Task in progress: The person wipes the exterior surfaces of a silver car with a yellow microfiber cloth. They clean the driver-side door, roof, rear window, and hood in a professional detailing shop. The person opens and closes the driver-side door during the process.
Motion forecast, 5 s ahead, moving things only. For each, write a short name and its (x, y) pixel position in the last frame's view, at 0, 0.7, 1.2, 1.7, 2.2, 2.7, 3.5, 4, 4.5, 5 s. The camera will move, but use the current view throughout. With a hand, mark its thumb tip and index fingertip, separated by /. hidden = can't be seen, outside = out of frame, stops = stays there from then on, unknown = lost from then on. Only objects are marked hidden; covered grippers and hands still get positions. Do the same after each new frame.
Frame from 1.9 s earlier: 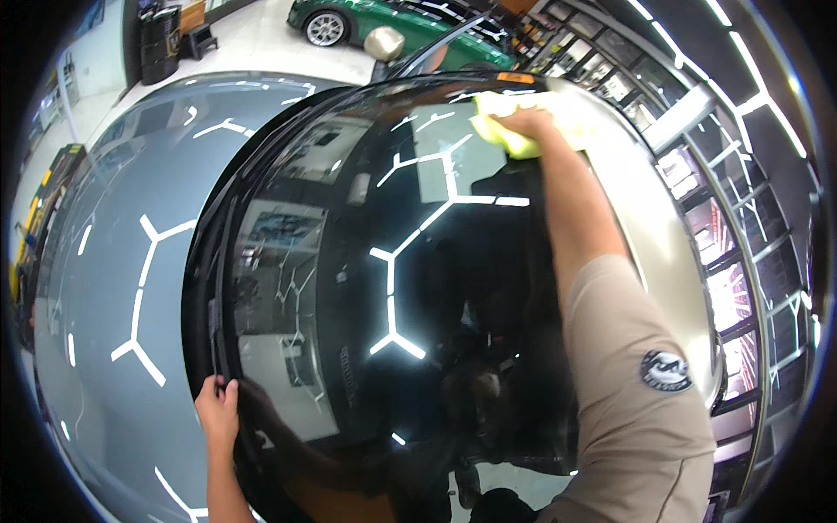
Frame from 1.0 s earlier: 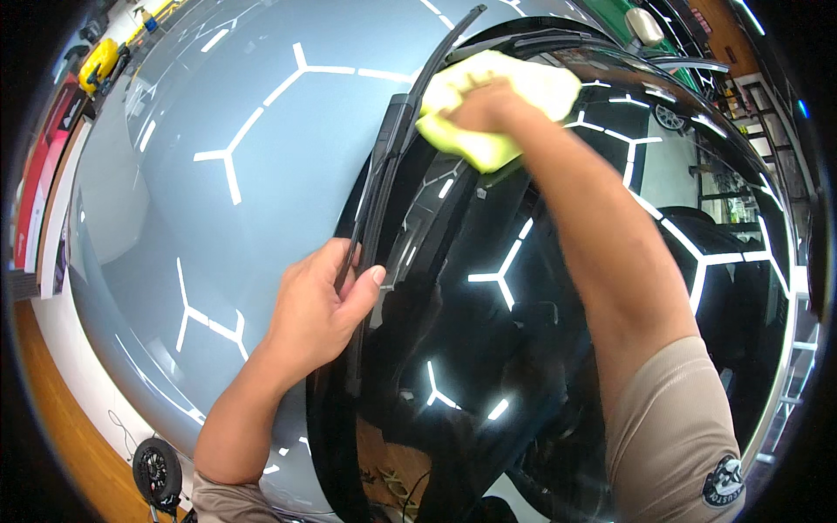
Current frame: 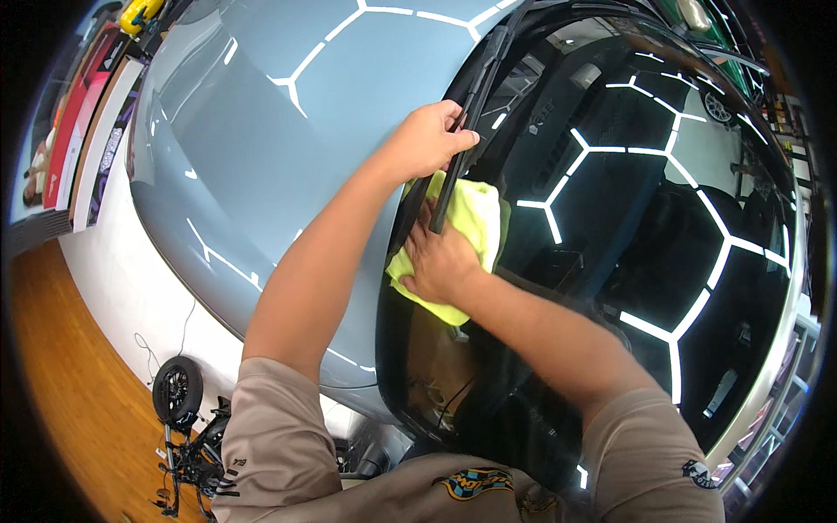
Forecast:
yellow microfiber cloth: (451, 246) (420, 385) (611, 212) (691, 436) (489, 504) outside (771, 282) (659, 133) (440, 229) (709, 284)
black windshield wiper: (480, 94) (479, 107) (473, 101) (444, 105) stops
left hand: (475, 138)/(464, 136) (474, 136)/(459, 132) (445, 137)/(433, 116) (319, 293)/(318, 279) (492, 479)/(509, 436) outside (326, 328)/(325, 298) (363, 261)/(357, 235) (393, 299)/(390, 264) (281, 366)/(279, 344)
right hand: (407, 277)/(416, 236) (419, 407)/(396, 385) (552, 242)/(583, 201) (653, 432)/(691, 411) (511, 508)/(506, 487) outside/(665, 496) (761, 264)/(779, 257) (635, 145)/(659, 120) (455, 198)/(441, 186) (662, 280)/(696, 247)

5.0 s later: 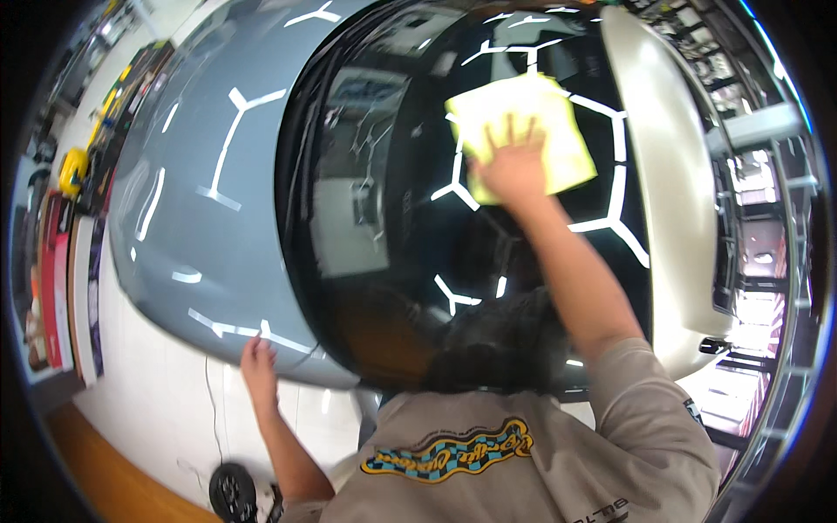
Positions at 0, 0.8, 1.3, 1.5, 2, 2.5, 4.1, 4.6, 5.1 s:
yellow microfiber cloth: (521, 137) (631, 317) (488, 303) (578, 219) (373, 306) (536, 403) hidden hidden hidden
left hand: (262, 339)/(260, 333) (368, 326)/(363, 312) (528, 328)/(508, 279) (595, 255)/(601, 210) (383, 281)/(365, 270) (573, 369)/(560, 306) unknown
right hand: (476, 161)/(488, 124) (588, 353)/(610, 319) (661, 348)/(675, 318) (725, 324)/(726, 317) (718, 328)/(718, 329) (718, 341)/(721, 331) (736, 302)/(732, 287) (731, 307)/(730, 290) (733, 301)/(729, 285)

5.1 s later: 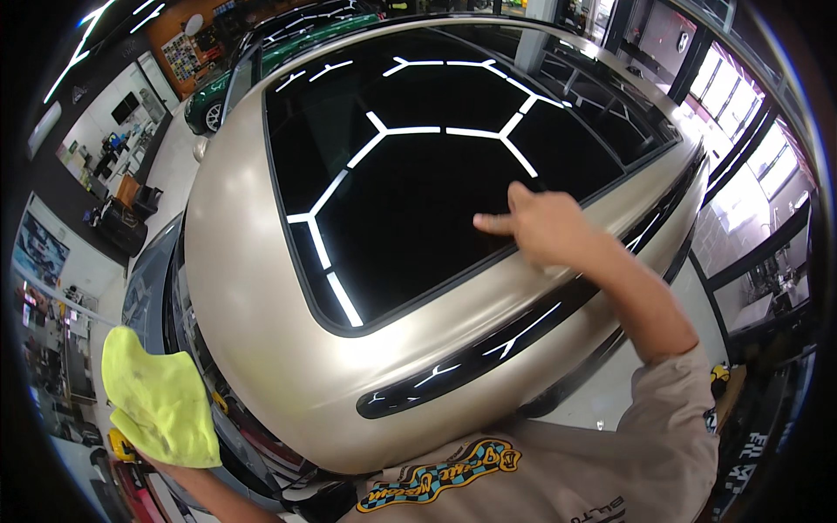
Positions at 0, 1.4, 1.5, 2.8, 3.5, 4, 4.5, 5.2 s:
yellow microfiber cloth: hidden (135, 385) (133, 399) (475, 485) outside hidden hidden hidden
gray-blue driver's car door: hidden hidden hidden outside outside outside (479, 508) (434, 445)
right hand: (521, 233)/(483, 228) (480, 341)/(478, 316) (487, 337)/(485, 317) (453, 369)/(450, 329) unknown

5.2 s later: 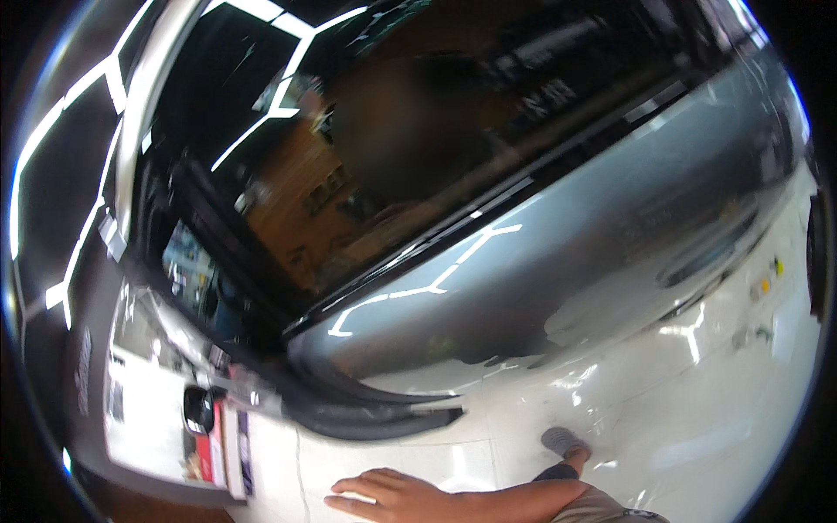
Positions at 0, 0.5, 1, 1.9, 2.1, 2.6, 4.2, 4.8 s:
yellow microfiber cloth: hidden outside outside (214, 465) (212, 451) (193, 427) (205, 297) (212, 253)
gray-blue driver's car door: (281, 392) (321, 346) (321, 346) (321, 346) hidden hidden hidden hidden
left hand: (324, 519)/(348, 513) outside outside (224, 474)/(234, 469) (211, 458)/(216, 449) (191, 432)/(193, 430) (205, 295)/(210, 297) (211, 252)/(215, 251)
right hand: outside/(330, 505) outside outside (209, 460)/(213, 462) (204, 441)/(207, 442) (190, 415)/(191, 408) (199, 293)/(202, 292) (210, 251)/(213, 252)

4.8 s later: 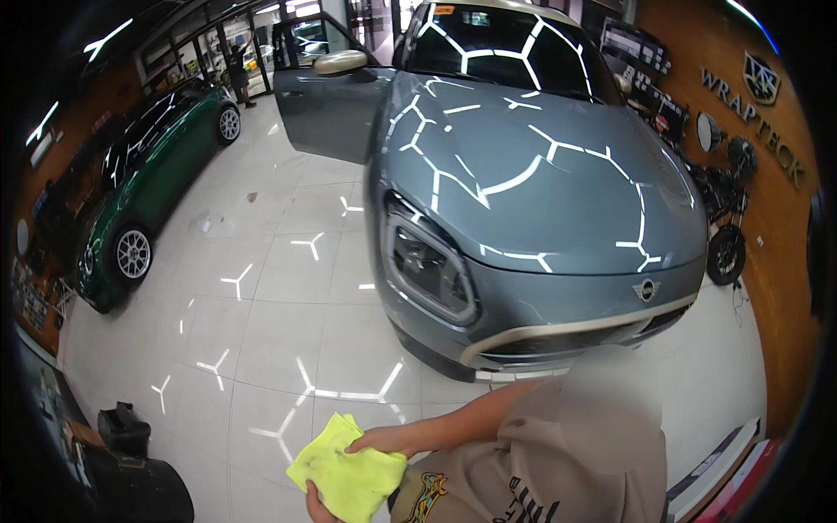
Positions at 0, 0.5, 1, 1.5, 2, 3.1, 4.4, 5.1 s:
yellow microfiber cloth: (345, 471) (243, 316) (191, 239) (230, 162) (236, 126) (304, 83) (404, 14) (474, 29)
left hand: (325, 492)/(321, 475) (210, 320)/(223, 316) (177, 245)/(183, 243) (206, 195)/(206, 197) (223, 160)/(225, 163) (299, 87)/(306, 84) outside outside
right hand: (347, 451)/(342, 460) (247, 298)/(248, 302) (189, 228)/(191, 236) (229, 159)/(232, 161) (234, 125)/(237, 128) (310, 80)/(308, 81) (397, 11)/(405, 9) (464, 31)/(478, 29)

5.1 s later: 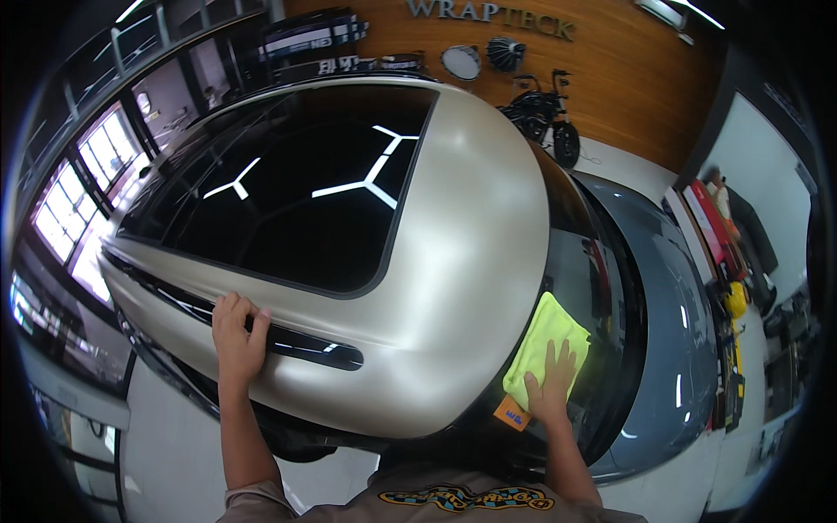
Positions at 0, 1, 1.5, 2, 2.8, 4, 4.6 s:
yellow microfiber cloth: (547, 350) (613, 314) (590, 262) (541, 232) (448, 359) (503, 358) (546, 369)
left hand: (264, 312)/(252, 322) (231, 313)/(228, 316) (203, 302)/(208, 306) (215, 303)/(219, 306) (283, 288)/(273, 294) (298, 279)/(286, 285) (307, 279)/(293, 286)
right hand: (525, 374)/(554, 342) (606, 298)/(608, 293) (581, 257)/(585, 253) (535, 233)/(535, 221) (448, 385)/(462, 341) (470, 398)/(488, 348) (502, 395)/(527, 355)

